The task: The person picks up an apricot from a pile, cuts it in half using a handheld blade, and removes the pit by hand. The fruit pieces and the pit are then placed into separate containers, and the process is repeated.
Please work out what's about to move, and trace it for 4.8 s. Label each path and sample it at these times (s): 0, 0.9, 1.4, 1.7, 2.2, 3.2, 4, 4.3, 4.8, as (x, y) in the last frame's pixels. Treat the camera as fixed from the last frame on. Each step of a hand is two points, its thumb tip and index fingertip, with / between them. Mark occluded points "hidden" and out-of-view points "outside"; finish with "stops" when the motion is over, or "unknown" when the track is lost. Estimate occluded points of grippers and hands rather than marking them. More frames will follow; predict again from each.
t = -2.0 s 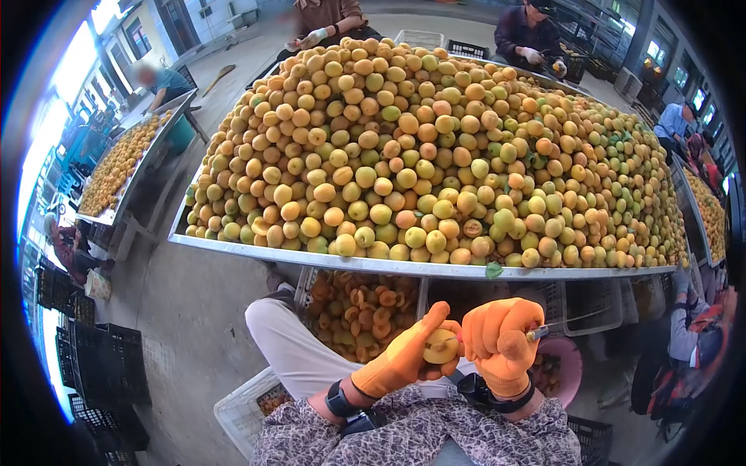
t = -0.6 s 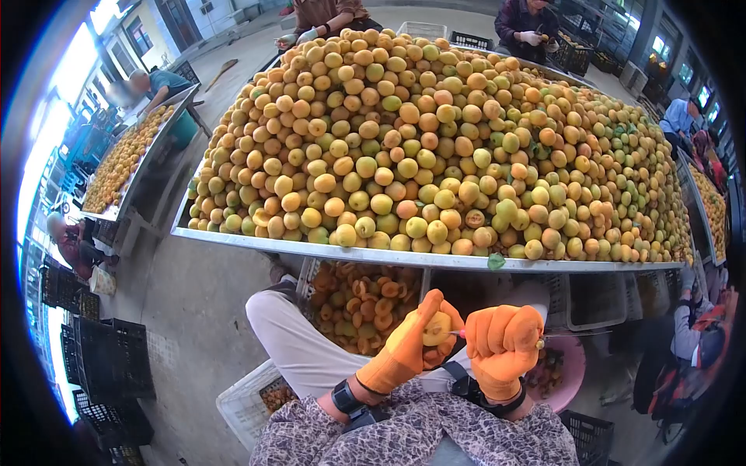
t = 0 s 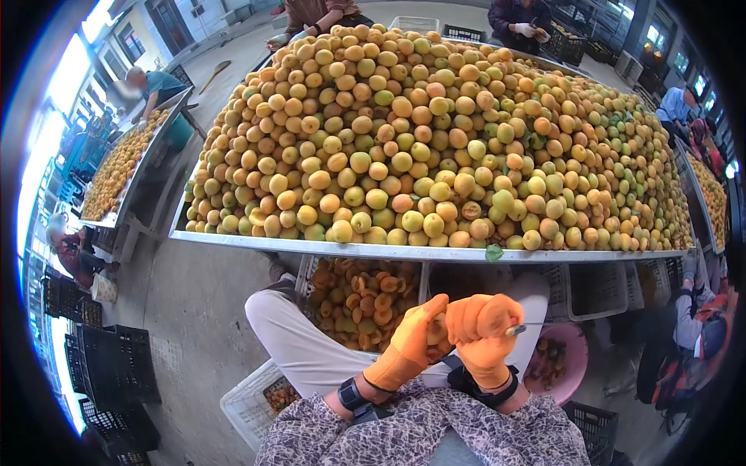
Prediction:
curved knife with red handle: (514, 330) (499, 285) (497, 283) (496, 280) (483, 279) (545, 314) (495, 299) (486, 300) (491, 303)
apricot half: (438, 331) (439, 327) (435, 320) (433, 316) (429, 309) (360, 248) hidden hidden hidden
left hand: (449, 332)/(451, 307) (435, 296)/(446, 312) (436, 294)/(442, 292) (441, 291)/(448, 306) (432, 299)/(435, 310) (343, 236)/(370, 225) (387, 333)/(390, 329) (398, 341)/(399, 336) (402, 335)/(405, 328)
right hand: (497, 314)/(484, 336) (486, 259)/(481, 298) (480, 260)/(479, 294) (482, 258)/(483, 292) (466, 258)/(469, 291) (526, 298)/(527, 323) (476, 304)/(475, 302) (466, 305)/(466, 304) (470, 309)/(471, 306)

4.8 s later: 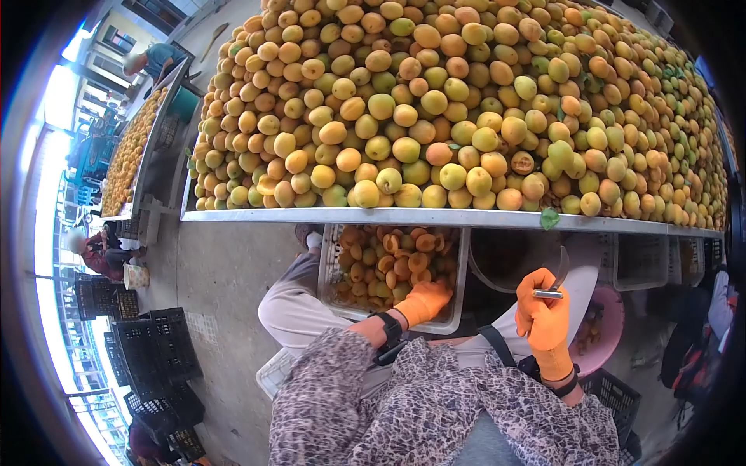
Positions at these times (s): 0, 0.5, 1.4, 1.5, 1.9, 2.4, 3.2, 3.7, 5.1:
curved knife with red handle: (548, 292) (548, 292) (540, 245) (540, 235) (578, 258) (602, 271) (493, 328) (484, 333) (512, 360)
yellow apricot: hidden hidden hidden hidden (498, 134) (515, 167) (451, 303) (456, 305) (488, 364)
left hand: (440, 301)/(444, 292) (418, 307)/(430, 302) (405, 271)/(410, 262) (406, 299)/(412, 292) (505, 149)/(505, 124) (525, 183)/(516, 140) (455, 333)/(467, 266) (476, 340)/(467, 266) (489, 411)/(518, 324)
right hand: (524, 297)/(525, 295) (525, 297)/(524, 295) (516, 254)/(518, 250) (524, 252)/(524, 242) (570, 270)/(563, 262) (604, 279)/(583, 271) (481, 348)/(488, 334) (469, 351)/(480, 332) (478, 357)/(483, 324)

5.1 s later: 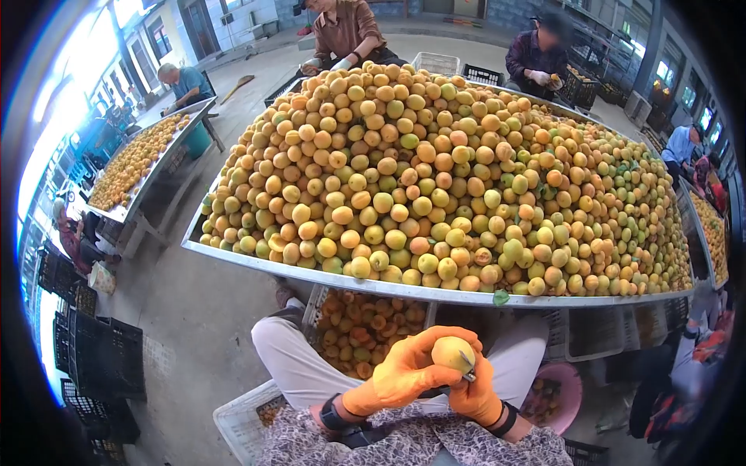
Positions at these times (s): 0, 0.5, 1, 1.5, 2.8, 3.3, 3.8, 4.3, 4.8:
curved knife with red handle: (469, 374) (474, 381) (477, 386) (458, 364) (453, 314) (424, 319) (403, 345) (398, 356) (402, 356)
yellow apricot: (452, 355) (459, 370) (461, 375) (426, 341) (418, 333) (357, 346) (367, 358) (377, 357) (373, 353)
apricot half: hidden hidden hidden hidden (428, 331) (396, 326) hidden hidden hidden
left hand: (456, 378)/(470, 337) (464, 394)/(479, 354) (470, 405)/(477, 366) (438, 350)/(431, 329) (413, 338)/(412, 308) (340, 317)/(372, 334) (364, 333)/(379, 337) (380, 338)/(394, 340) (347, 320)/(383, 352)
right hand: (443, 372)/(446, 349) (445, 385)/(446, 364) (439, 388)/(441, 359) (442, 376)/(452, 374) (441, 328)/(419, 318) (409, 330)/(407, 312) (384, 366)/(392, 348) (388, 372)/(390, 350) (389, 374)/(393, 355)

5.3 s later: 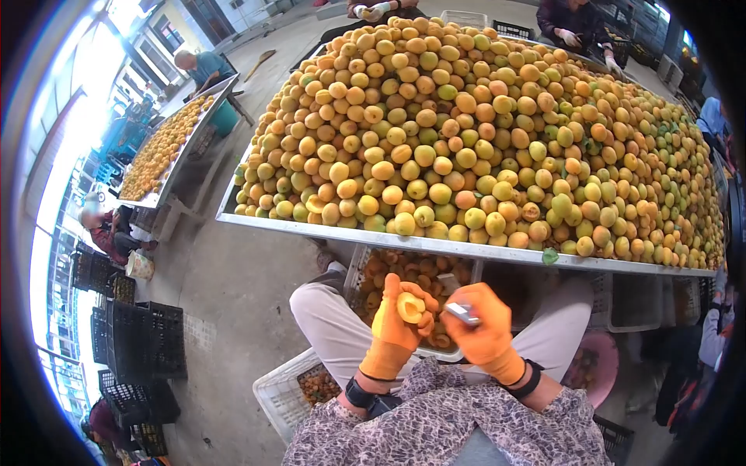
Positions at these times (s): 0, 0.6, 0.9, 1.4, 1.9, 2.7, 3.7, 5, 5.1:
curved knife with red handle: (460, 312) (482, 305) (528, 297) (584, 316) (557, 269) (514, 297) (532, 291) (481, 307) (481, 306)
yellow apricot: (410, 308) (397, 275) hidden hidden hidden hidden hidden hidden hidden
yellow apricot: hidden hidden hidden hidden (518, 216) (487, 284) (405, 247) (458, 273) (462, 277)
left hand: (385, 276)/(416, 293) (383, 256)/(385, 257) (470, 204)/(471, 199) (518, 184)/(508, 166) (501, 206)/(523, 198) (469, 287)/(496, 257) (423, 256)/(419, 228) (427, 270)/(476, 259) (432, 277)/(479, 261)
right hand: (446, 314)/(449, 301) (469, 324)/(475, 303) (527, 316)/(525, 302) (584, 330)/(576, 319) (562, 283)/(547, 277) (513, 310)/(505, 309) (523, 302)/(521, 309) (481, 318)/(474, 327) (480, 318)/(473, 326)

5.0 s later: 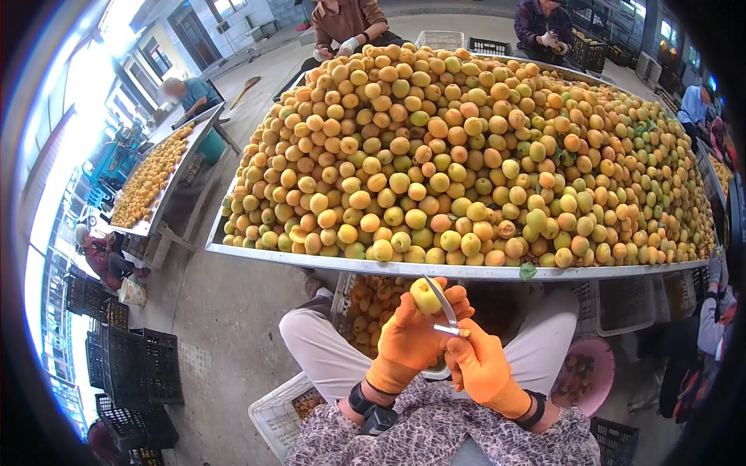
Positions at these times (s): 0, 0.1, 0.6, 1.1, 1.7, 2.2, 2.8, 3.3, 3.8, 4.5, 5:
curved knife with red handle: (450, 326) (450, 326) (454, 334) (454, 338) (453, 338) (457, 345) (469, 355) (474, 353) (475, 357) (487, 316) (441, 341)
yellow apricot: (427, 296) (430, 299) (429, 308) (432, 312) (433, 310) (431, 330) (432, 344) (437, 343) (448, 347) (433, 311) (441, 320)
left hand: (397, 294)/(444, 281) (401, 301)/(447, 284) (414, 322)/(441, 283) (414, 328)/(444, 287) (412, 321)/(445, 288) (416, 348)/(439, 298) (428, 381)/(447, 316) (440, 376)/(459, 315) (456, 381)/(467, 324) (422, 308)/(451, 290) (432, 306)/(458, 302)
right hand: (450, 337)/(445, 346) (449, 337)/(445, 344) (445, 347)/(449, 342) (448, 348)/(442, 342) (447, 348)/(444, 343) (441, 355)/(451, 347) (447, 362)/(456, 350) (455, 357)/(460, 347) (453, 365)/(451, 346) (467, 339)/(474, 311) (439, 356)/(443, 313)

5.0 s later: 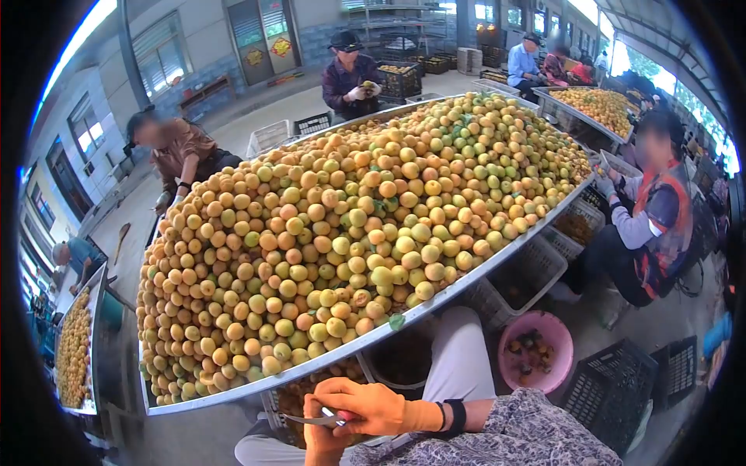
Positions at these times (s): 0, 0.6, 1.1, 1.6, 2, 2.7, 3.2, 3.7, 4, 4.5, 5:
curved knife with red handle: (330, 418) (336, 403) (332, 392) (331, 364) (320, 386) (318, 421) (323, 427) (393, 337) (399, 328) (412, 342) (386, 337)
yellow apricot: (319, 403) (331, 407) (322, 399) (303, 410) (290, 426) (305, 422) (296, 412) (290, 404) hidden hidden hidden
apricot half: hidden hidden hidden (325, 382) (296, 405) hidden hidden hidden hidden hidden hidden
left hand: (311, 396)/(335, 381) (316, 393)/(324, 375) (302, 393)/(312, 376) (288, 396)/(305, 390) (265, 408)/(291, 413) (278, 408)/(312, 410) (302, 408)/(324, 415) (278, 398)/(277, 396) (255, 356)/(248, 349) (274, 283)/(272, 261) (275, 283)/(267, 266)
right hand: (338, 429)/(316, 398) (331, 421)/(321, 390) (323, 414)/(320, 391) (332, 371)/(314, 378) (311, 411)/(303, 386) (319, 435)/(297, 415) (327, 428)/(315, 415) (400, 347)/(389, 337) (399, 348)/(394, 336) (413, 356)/(405, 346) (384, 355)/(378, 344)

